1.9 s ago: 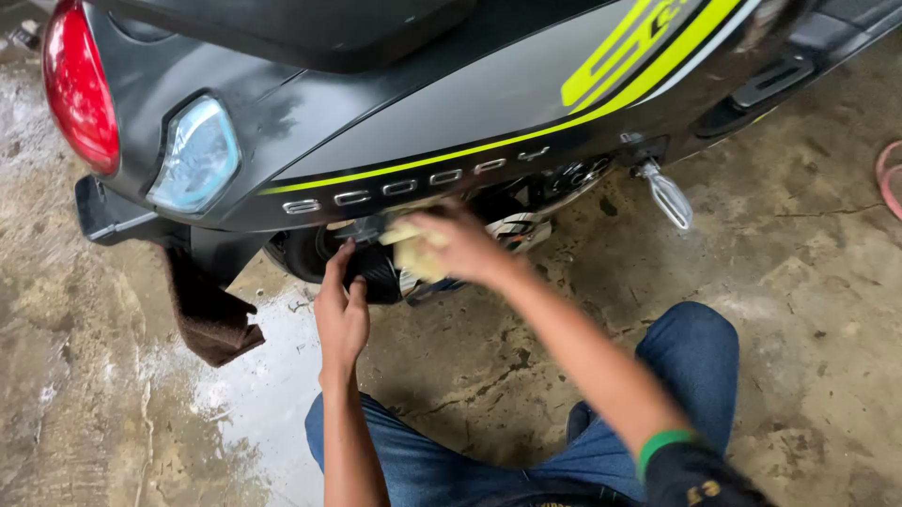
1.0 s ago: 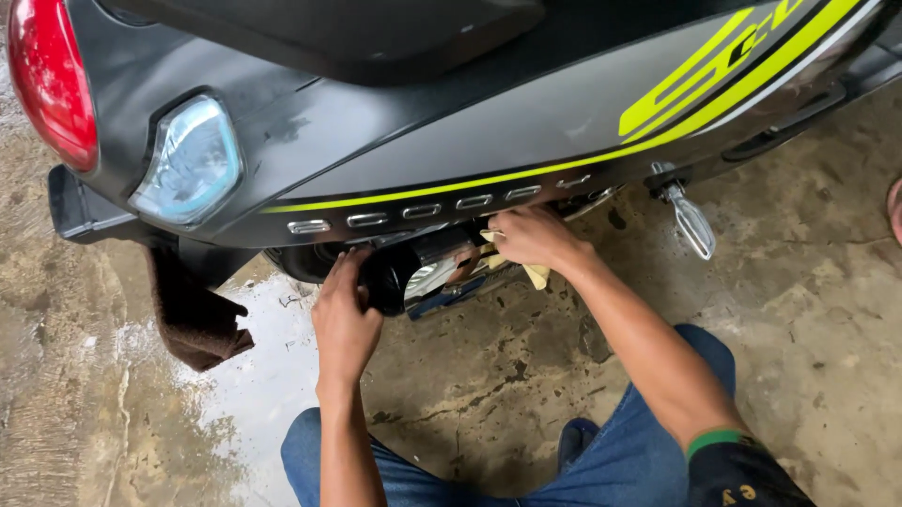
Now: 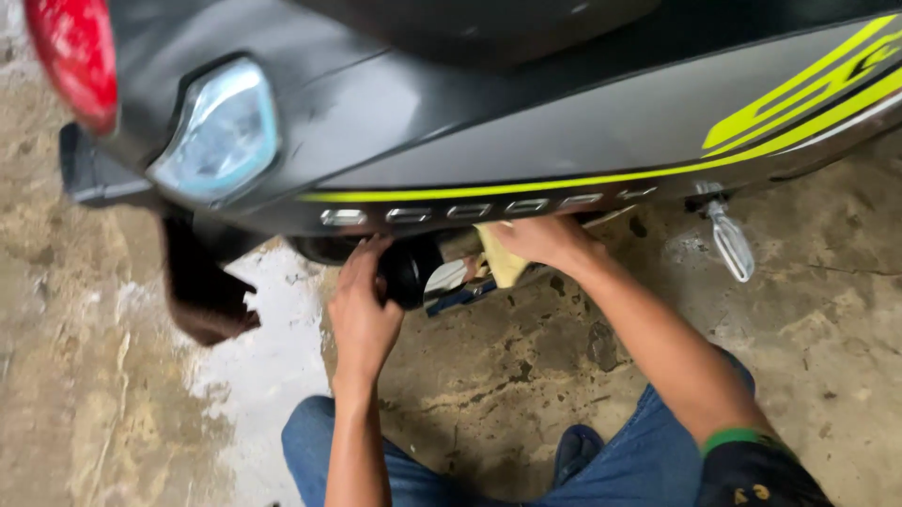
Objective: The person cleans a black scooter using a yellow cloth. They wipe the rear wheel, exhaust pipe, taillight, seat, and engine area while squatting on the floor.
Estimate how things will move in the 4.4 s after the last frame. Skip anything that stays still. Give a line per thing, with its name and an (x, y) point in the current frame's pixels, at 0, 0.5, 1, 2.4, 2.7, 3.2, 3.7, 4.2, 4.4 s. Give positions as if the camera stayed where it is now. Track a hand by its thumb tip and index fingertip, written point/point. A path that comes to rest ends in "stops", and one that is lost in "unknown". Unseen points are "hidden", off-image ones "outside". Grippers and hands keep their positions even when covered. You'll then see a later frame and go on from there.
yellow cloth: (503, 252) (449, 246) (351, 303) (461, 173) (403, 162) (343, 202) (353, 226) (396, 233) (427, 224)
black scooter rear wheel: (324, 249) (324, 249) (324, 249) (324, 249) (437, 171) (426, 189) (440, 189) (449, 188) (430, 182)
left hand: (382, 288)/(394, 237) (380, 290)/(342, 243) (376, 287)/(378, 262) (327, 165)/(322, 146) (276, 206)/(274, 193) (277, 195)/(292, 189) (310, 203)/(329, 196) (309, 191)/(326, 187) (299, 183)/(318, 175)
right hand: (501, 236)/(507, 223) (441, 235)/(406, 221) (366, 333)/(337, 322) (468, 153)/(466, 140) (330, 197)/(360, 158) (328, 213)/(358, 195) (342, 248)/(335, 224) (396, 252)/(378, 237) (411, 250)/(427, 225)

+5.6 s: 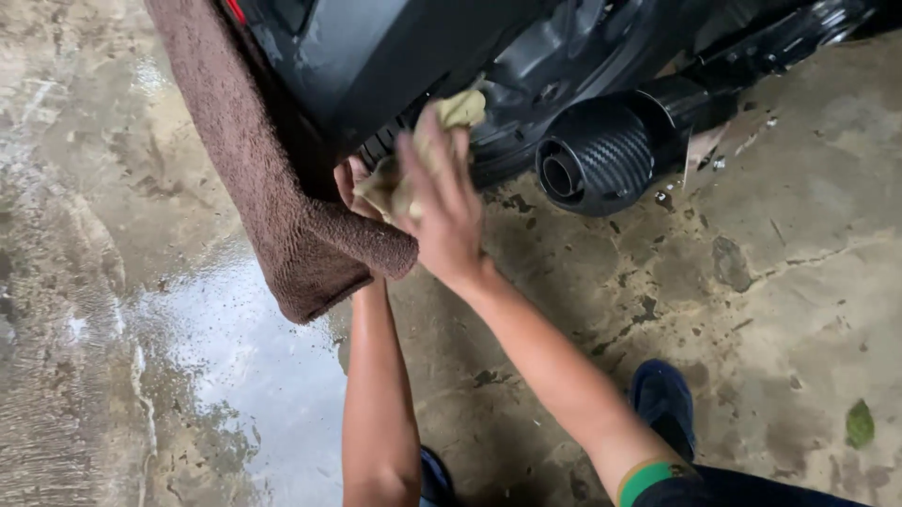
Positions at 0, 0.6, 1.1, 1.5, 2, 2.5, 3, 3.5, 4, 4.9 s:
yellow cloth: (423, 148) (460, 194) (488, 170) (446, 144) (450, 174) (466, 182) (387, 166) (538, 208) (445, 175) (449, 154)
left hand: (337, 212)/(316, 187) (364, 188)/(348, 164) (342, 166)/(331, 135) (378, 198)/(359, 173) (354, 170)/(329, 139) (363, 173)/(351, 154) (367, 174)/(354, 166) (360, 154)/(342, 139) (360, 173)/(357, 150) (383, 199)/(365, 169)
right hand: (398, 166)/(422, 111) (430, 209)/(448, 166) (445, 197)/(448, 170) (388, 178)/(402, 142) (416, 202)/(430, 168) (428, 196)/(427, 176) (373, 180)/(387, 125) (511, 189)/(508, 174) (413, 211)/(439, 157) (425, 184)/(459, 126)

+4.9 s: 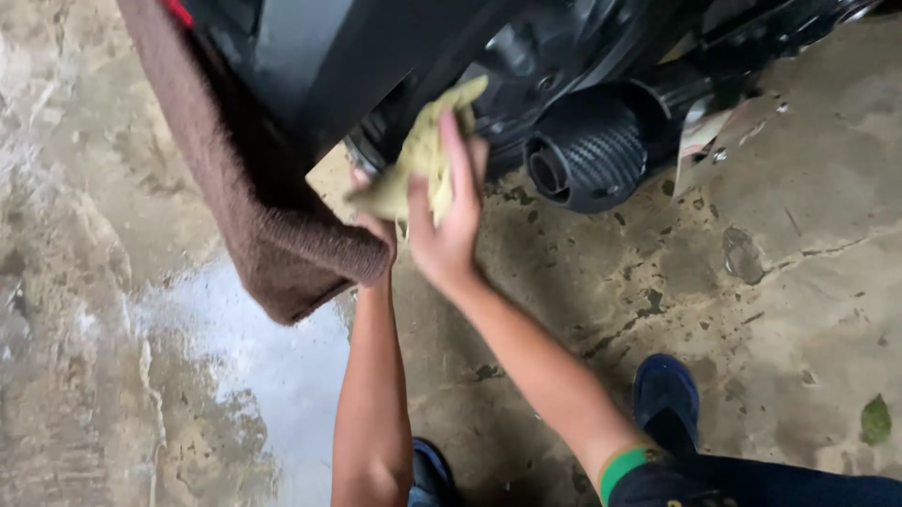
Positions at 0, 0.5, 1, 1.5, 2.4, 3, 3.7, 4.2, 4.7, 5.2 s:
yellow cloth: (427, 155) (423, 167) (460, 192) (420, 165) (458, 206) (411, 181) (413, 207) (436, 199) (457, 191) (455, 192)
black scooter rear wheel: (543, 79) (530, 92) (529, 89) (529, 99) (526, 101) (515, 107) (518, 98) (525, 100) (516, 108) (521, 94)
left hand: (372, 201)/(354, 171) (382, 197)/(363, 174) (338, 194)/(349, 166) (332, 187)/(321, 158) (315, 188)/(296, 162) (324, 193)/(334, 162) (348, 194)/(342, 179) (329, 171)/(326, 156) (334, 188)/(318, 169) (371, 194)/(343, 185)
right hand: (406, 184)/(435, 127) (405, 186)/(439, 130) (437, 223)/(458, 178) (394, 189)/(431, 147) (438, 234)/(461, 188) (392, 210)/(414, 174) (418, 220)/(420, 168) (496, 181)/(505, 144) (451, 211)/(459, 167) (453, 216)/(458, 162)

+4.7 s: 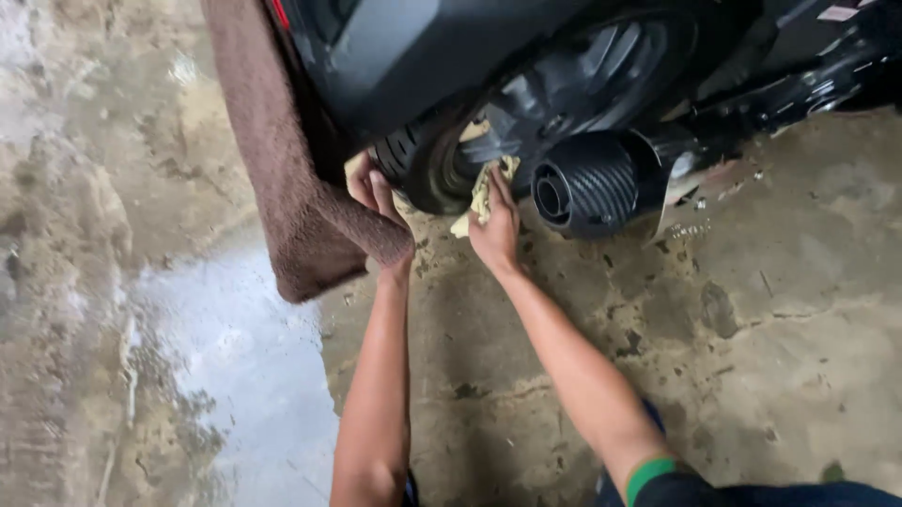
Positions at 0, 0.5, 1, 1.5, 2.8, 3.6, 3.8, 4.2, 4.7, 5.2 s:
yellow cloth: (482, 194) (480, 194) (488, 192) (478, 201) (480, 165) (540, 186) (523, 159) (491, 191) (471, 204) (482, 169)
black scooter rear wheel: (552, 118) (554, 110) (556, 106) (552, 106) (549, 97) (562, 101) (560, 104) (554, 112) (556, 113) (569, 96)
left hand: (373, 172)/(361, 152) (401, 186)/(376, 174) (398, 192)/(387, 193) (403, 193)/(402, 194) (423, 202)/(413, 182) (434, 228)/(442, 226) (436, 226)/(441, 212) (435, 208)/(427, 203) (431, 219)/(424, 204) (440, 221)/(433, 206)
right hand: (474, 212)/(487, 171) (474, 217)/(487, 167) (480, 213)/(492, 160) (479, 209)/(499, 151) (475, 187)/(484, 130) (523, 179)/(515, 170) (515, 191)/(527, 156) (490, 210)/(480, 168) (469, 205)/(466, 162) (492, 172)/(484, 128)

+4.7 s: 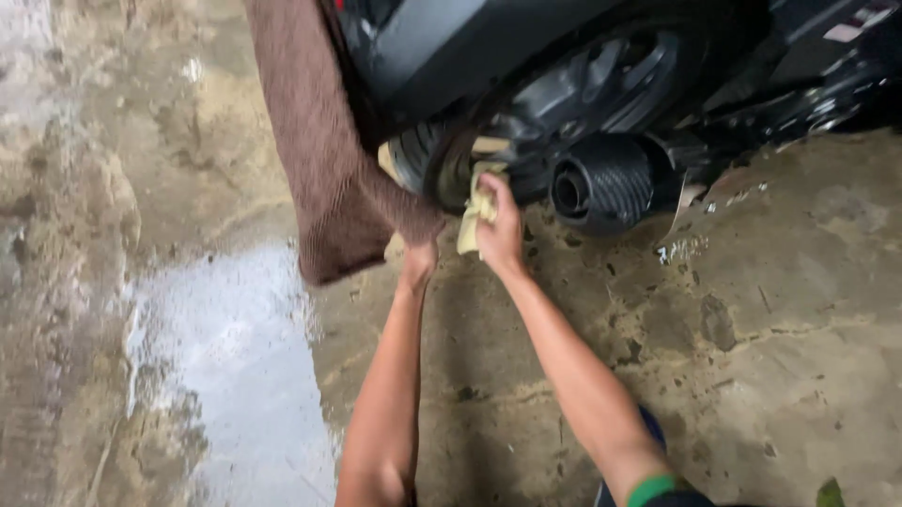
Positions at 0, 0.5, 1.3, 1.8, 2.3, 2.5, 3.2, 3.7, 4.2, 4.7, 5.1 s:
yellow cloth: (479, 206) (490, 174) (547, 161) (491, 168) (492, 179) (467, 209) (526, 160) (527, 169) (510, 196) (488, 202) (491, 187)
black scooter rear wheel: (567, 127) (581, 112) (593, 115) (581, 113) (580, 106) (567, 114) (579, 116) (583, 116) (585, 115) (564, 117) (568, 108)
left hand: (436, 219)/(430, 204) (444, 221)/(437, 207) (447, 232)/(443, 243) (447, 224)/(452, 225) (427, 186)/(409, 161) (407, 159)/(375, 129) (443, 221)/(432, 218) (442, 228)/(434, 238) (445, 232)/(440, 247) (430, 220)/(430, 229) (424, 216)/(434, 227)
right hand: (476, 207)/(479, 164) (500, 178)/(497, 134) (559, 153)/(561, 148) (507, 152)/(503, 138) (503, 200)/(498, 146) (471, 211)/(473, 155) (513, 186)/(524, 134) (523, 199)/(523, 151) (494, 172)/(500, 144) (486, 182)/(477, 137) (489, 183)/(489, 128)

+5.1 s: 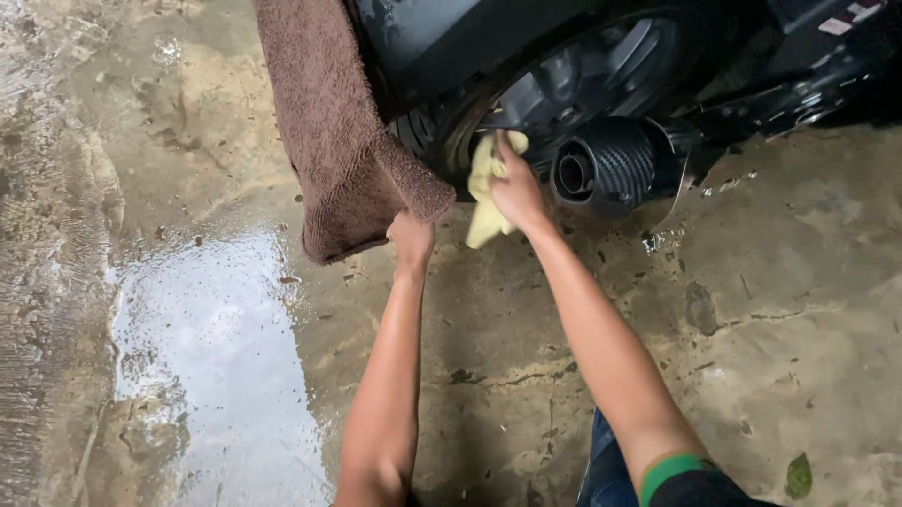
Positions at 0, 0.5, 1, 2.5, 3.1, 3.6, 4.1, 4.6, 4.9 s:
yellow cloth: (489, 189) (516, 174) (474, 191) (482, 155) (473, 174) (491, 150) (556, 229) (473, 203) (498, 195)
left hand: (419, 216)/(429, 228) (419, 212)/(427, 225) (426, 211)/(429, 225) (429, 199)/(438, 214) (426, 199)/(427, 214) (413, 210)/(419, 220) (422, 211)/(426, 222) (428, 186)/(435, 197) (425, 198)/(427, 215)
right hand: (487, 185)/(488, 130) (506, 195)/(525, 151) (479, 175)/(476, 140) (471, 194)/(464, 149) (469, 143)/(469, 141) (495, 125)/(487, 127) (509, 205)/(503, 180) (479, 192)/(483, 166) (488, 188)/(475, 159)

